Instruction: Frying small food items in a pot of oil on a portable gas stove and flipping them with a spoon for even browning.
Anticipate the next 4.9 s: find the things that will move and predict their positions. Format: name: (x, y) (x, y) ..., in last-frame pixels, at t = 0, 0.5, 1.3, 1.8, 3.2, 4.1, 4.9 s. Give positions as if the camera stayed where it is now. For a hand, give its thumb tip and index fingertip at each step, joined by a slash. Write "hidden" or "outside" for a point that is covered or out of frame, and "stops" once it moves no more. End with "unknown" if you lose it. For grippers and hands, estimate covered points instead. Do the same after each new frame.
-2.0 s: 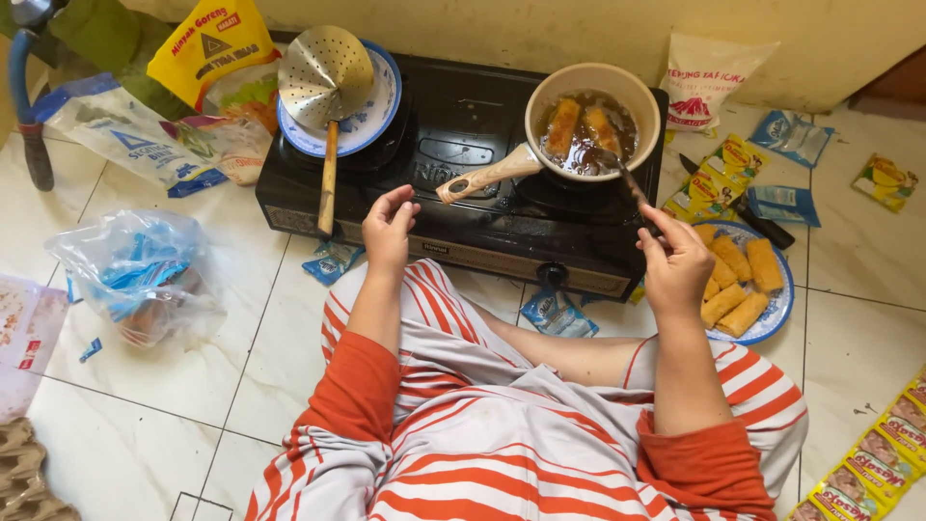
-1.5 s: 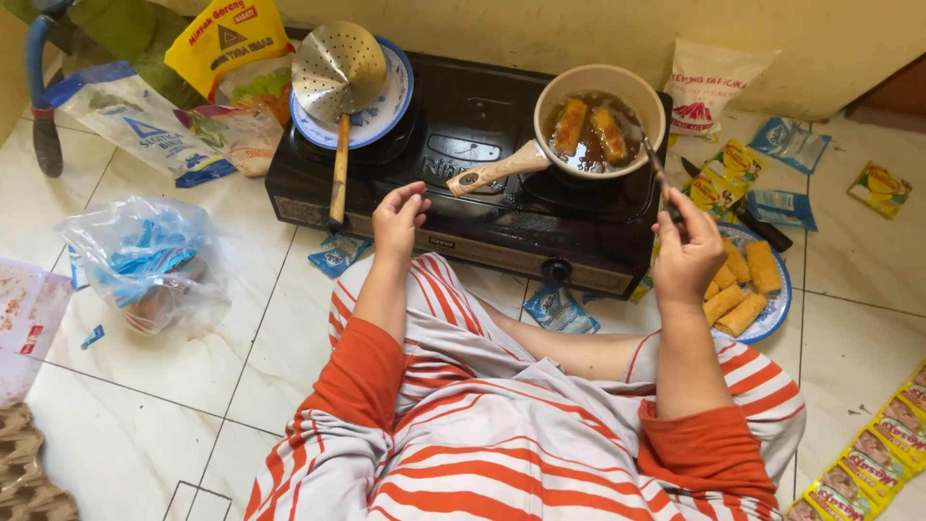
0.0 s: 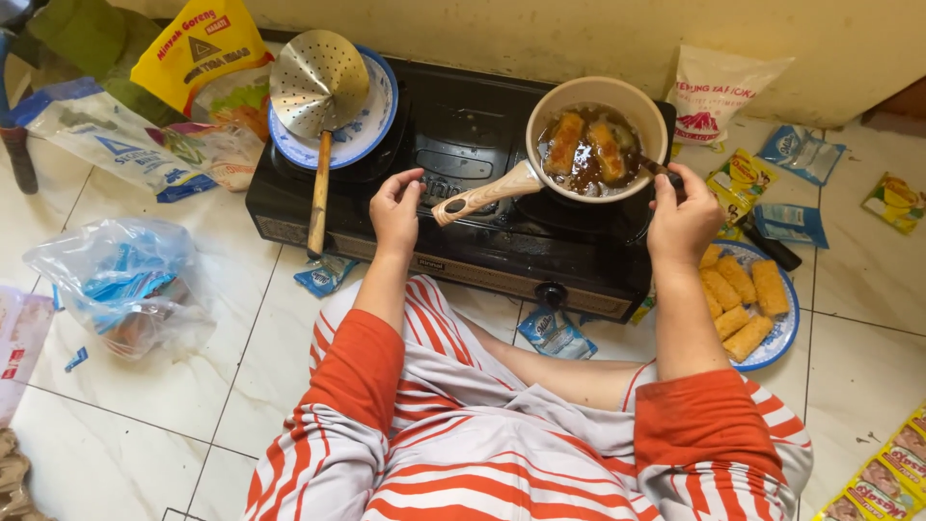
metal spoon with dark handle: (655, 168) (654, 156) (650, 165) (651, 162) (642, 180) (615, 194) (626, 187)
right hand: (661, 179)/(670, 165) (679, 169)/(687, 158) (651, 182)/(662, 167) (676, 170)/(684, 162) (654, 211)/(664, 188) (627, 210)/(631, 190) (627, 196)/(632, 179)

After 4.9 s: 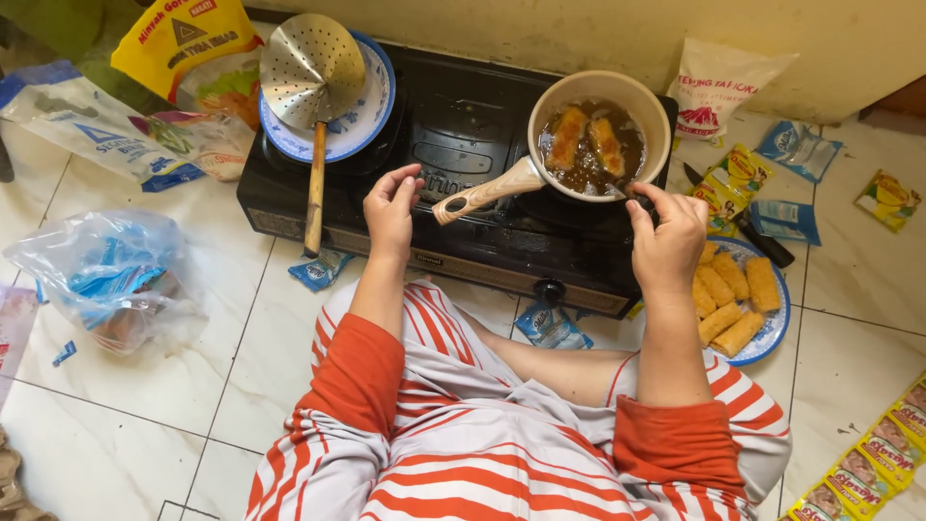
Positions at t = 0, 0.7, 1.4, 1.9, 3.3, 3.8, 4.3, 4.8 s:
metal spoon with dark handle: (627, 194) (591, 198) (624, 177) (631, 190) (654, 168) (657, 142) (652, 174) (653, 171)
right hand: (628, 203)/(634, 186) (579, 212)/(581, 192) (631, 207)/(637, 185) (628, 206)/(638, 186) (652, 201)/(668, 182) (655, 183)/(667, 162) (648, 190)/(661, 174) (659, 181)/(667, 172)

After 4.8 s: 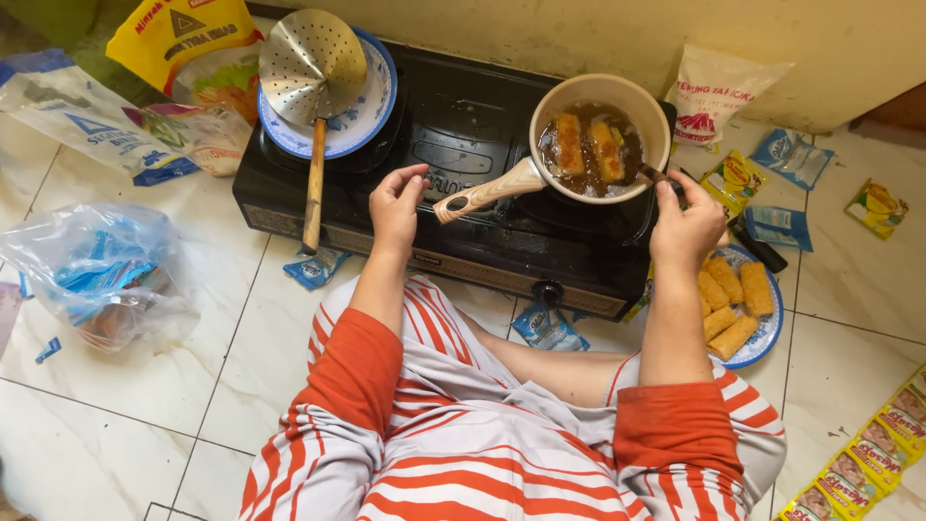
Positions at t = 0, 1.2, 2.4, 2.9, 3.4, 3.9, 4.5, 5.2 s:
metal spoon with dark handle: (654, 175) (650, 167) (646, 177) (642, 174) (642, 177) (652, 179) (653, 160) (617, 179)
right hand: (660, 186)/(669, 176) (674, 187)/(680, 176) (643, 190)/(648, 173) (641, 192)/(643, 174) (642, 194)/(643, 175) (651, 192)/(659, 177) (665, 188)/(678, 175) (629, 188)/(638, 182)

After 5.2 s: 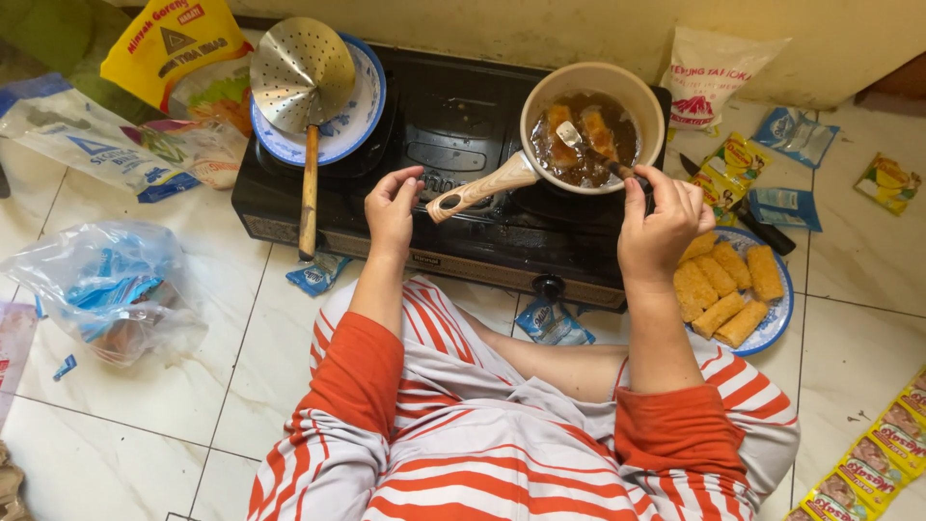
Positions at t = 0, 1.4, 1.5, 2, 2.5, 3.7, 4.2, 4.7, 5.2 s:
metal spoon with dark handle: (612, 165) (656, 208) (665, 198) (733, 191) (762, 211) (717, 162) (669, 170) (653, 190) (621, 145)
left hand: (415, 182)/(419, 169) (357, 263)/(362, 248) (357, 263)/(362, 247) (361, 270)/(365, 256) (356, 288)/(355, 266) (377, 280)/(378, 260) (376, 268)/(379, 252) (389, 265)/(390, 250) (393, 264)/(396, 246)
right hand: (624, 174)/(634, 167) (679, 252)/(695, 232) (679, 250)/(700, 231) (797, 242)/(795, 233) (859, 276)/(847, 256) (812, 204)/(805, 191) (744, 208)/(742, 200) (712, 224)/(713, 206) (619, 172)/(625, 150)

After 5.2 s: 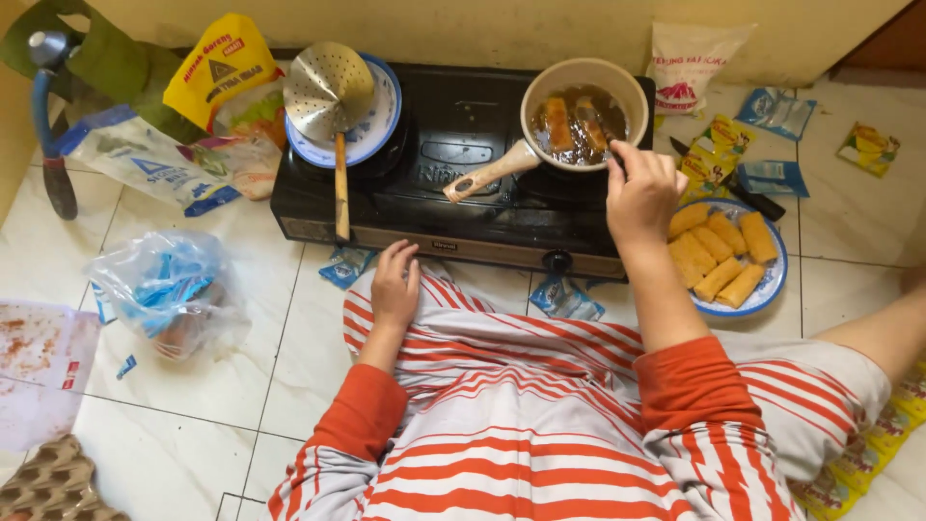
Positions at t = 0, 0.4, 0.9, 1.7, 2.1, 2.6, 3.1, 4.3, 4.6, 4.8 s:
metal spoon with dark handle: (608, 142) (597, 136) (592, 153) (628, 117) (636, 139) (628, 151) (625, 153) (633, 152) (632, 145) (628, 145)
left hand: (414, 265)/(416, 248) (406, 266)/(408, 249) (414, 256)/(415, 243) (412, 257)/(413, 244) (413, 256)/(414, 244) (412, 258)/(414, 245) (412, 258)/(415, 245) (340, 244)/(327, 220) (350, 239)/(341, 216) (326, 251)/(311, 227)
right hand: (608, 165)/(612, 146) (592, 153)/(596, 138) (587, 164)/(591, 148) (627, 143)/(634, 129) (634, 155)/(642, 140) (635, 165)/(640, 153) (622, 164)/(628, 150) (657, 189)/(657, 170) stops

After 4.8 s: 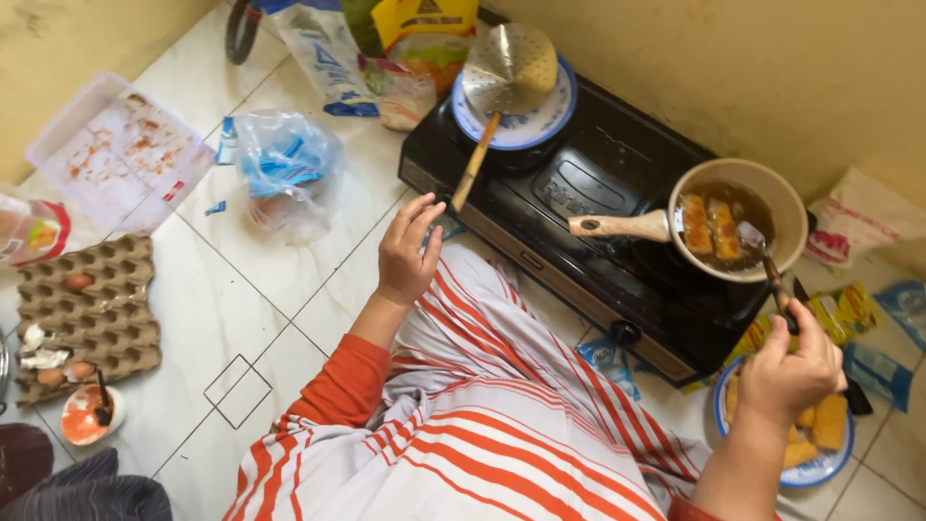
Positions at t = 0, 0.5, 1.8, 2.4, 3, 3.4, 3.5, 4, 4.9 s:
metal spoon with dark handle: (771, 272) (768, 274) (757, 279) (751, 271) (761, 271) (749, 285) (748, 290) (743, 286) (737, 286)
left hand: (438, 226)/(438, 201) (438, 231)/(409, 196) (511, 256)/(521, 230) (511, 255)/(522, 230) (509, 259)/(521, 233) (502, 258)/(510, 230) (501, 256)/(507, 225) (501, 237)/(507, 212) (508, 250)/(517, 237)
right hand: (779, 323)/(788, 304) (779, 321)/(788, 304) (754, 304)/(766, 291) (748, 295)/(760, 282) (759, 311)/(778, 297) (757, 338)/(774, 323) (758, 339)/(774, 324) (757, 342)/(768, 330) (760, 335)/(777, 322)

